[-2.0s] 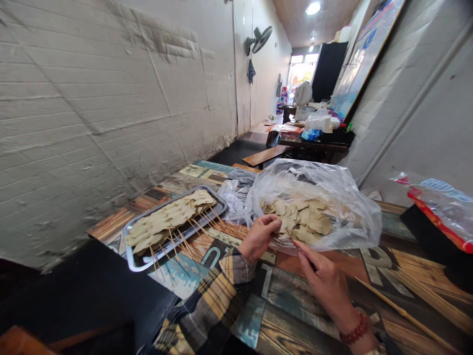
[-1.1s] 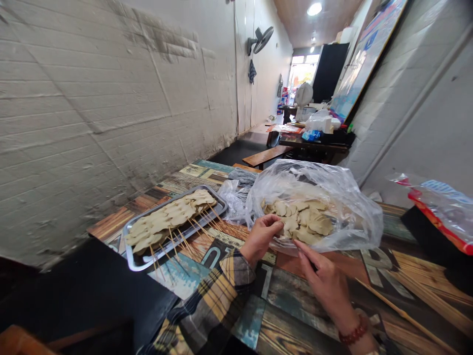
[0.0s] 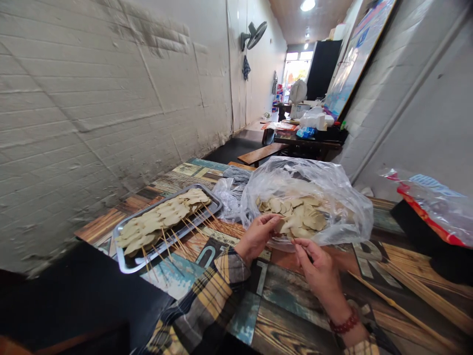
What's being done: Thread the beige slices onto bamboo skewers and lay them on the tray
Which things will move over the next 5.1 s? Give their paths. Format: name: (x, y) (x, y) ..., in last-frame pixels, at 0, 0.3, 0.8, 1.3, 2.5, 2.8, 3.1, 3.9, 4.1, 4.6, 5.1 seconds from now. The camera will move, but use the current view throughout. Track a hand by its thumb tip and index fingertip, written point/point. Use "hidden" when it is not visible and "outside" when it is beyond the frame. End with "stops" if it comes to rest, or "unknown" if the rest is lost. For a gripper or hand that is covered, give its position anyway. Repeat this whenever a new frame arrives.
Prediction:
bamboo skewer: (294, 240) (288, 242) (288, 243) (294, 243) (308, 236) (307, 235) (306, 236) (289, 246) stops
beige slice: (285, 225) (281, 226) (279, 225) (286, 233) (300, 230) (298, 229) (298, 229) (281, 241) stops
beige slice: hidden hidden hidden hidden hidden (271, 222) (273, 225) (261, 210) (262, 210) stops
left hand: (282, 219)/(285, 220) (282, 222)/(281, 225) (279, 218)/(278, 223) (293, 230)/(288, 239) (273, 231)/(272, 225) (271, 230)/(272, 228) (273, 231)/(276, 229) (267, 213)/(265, 209) stops
right hand: (297, 246)/(291, 245) (292, 249)/(286, 246) (293, 250)/(285, 248) (295, 247)/(290, 248) (309, 240)/(302, 241) (308, 241)/(302, 241) (307, 242)/(302, 240) (293, 253)/(288, 254) stops

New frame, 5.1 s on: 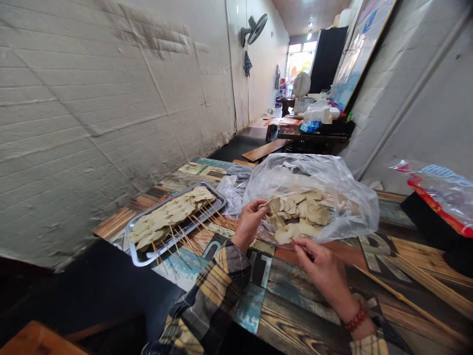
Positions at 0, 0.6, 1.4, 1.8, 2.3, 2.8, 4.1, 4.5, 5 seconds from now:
beige slice: (267, 203) (268, 203) (268, 203) (267, 204) (271, 206) (271, 206) (273, 207) stops
left hand: (271, 207)/(268, 205) (272, 208)/(270, 206) (269, 206)/(267, 206) (271, 208)/(265, 204) (275, 209)/(268, 206) (276, 210)/(269, 207) (280, 212)/(272, 211) (282, 214)/(275, 211) (275, 208)/(272, 210)

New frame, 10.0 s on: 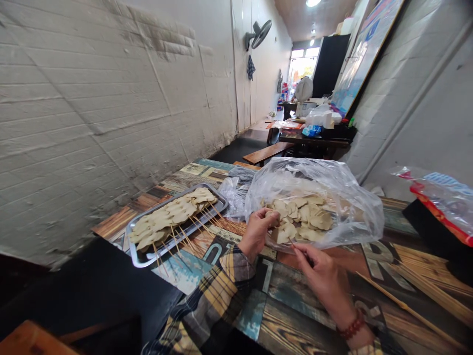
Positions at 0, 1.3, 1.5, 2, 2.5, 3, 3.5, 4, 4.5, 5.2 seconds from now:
bamboo skewer: (292, 243) (296, 240) (294, 242) (293, 241) (300, 236) (300, 235) (296, 236) (289, 236) (290, 237) (293, 237)
beige slice: (286, 233) (290, 230) (288, 230) (286, 229) (294, 224) (295, 222) (290, 223) (285, 224) (288, 225) (293, 228)
beige slice: (274, 216) (280, 216) (279, 217) (278, 216) (283, 214) (286, 209) (283, 213) (278, 211) (278, 217) (283, 222)
left hand: (281, 213)/(277, 218) (284, 214)/(283, 216) (283, 215)/(278, 220) (282, 214)/(279, 220) (288, 220)/(281, 210) (284, 218)/(272, 199) (273, 205)/(274, 204) (280, 213)/(278, 211) (282, 214)/(281, 215) (289, 220)/(286, 216)

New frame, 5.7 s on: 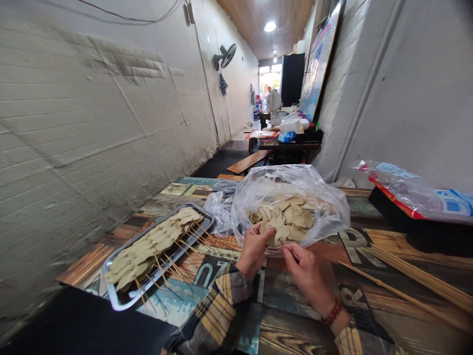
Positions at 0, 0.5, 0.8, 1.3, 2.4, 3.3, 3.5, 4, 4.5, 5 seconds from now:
bamboo skewer: (282, 243) (293, 224) (309, 217) (304, 218) (301, 220) (284, 245) (284, 249) stops
beige slice: (282, 235) (293, 227) (308, 221) (304, 222) (301, 223) (281, 244) (279, 249) stops
beige slice: (272, 230) (288, 216) (304, 209) (300, 211) (296, 212) (273, 237) (273, 242) stops
beige slice: hidden hidden (271, 237) (271, 233) (277, 235) (258, 221) (258, 220) (255, 220) (256, 220) (260, 222)
left hand: (277, 229)/(275, 226) (263, 218)/(263, 217) (269, 225)/(269, 224) (269, 237)/(267, 235) (275, 236)/(273, 237) (260, 221)/(256, 220) (257, 220)/(255, 218) (257, 222)/(256, 217) (256, 222)/(256, 216) (262, 223)/(261, 216)
right hand: (284, 248)/(280, 254) (299, 240)/(294, 240) (314, 234)/(309, 234) (309, 234)/(304, 237) (306, 236)/(301, 238) (290, 256)/(287, 258) (289, 259)/(286, 261) stops

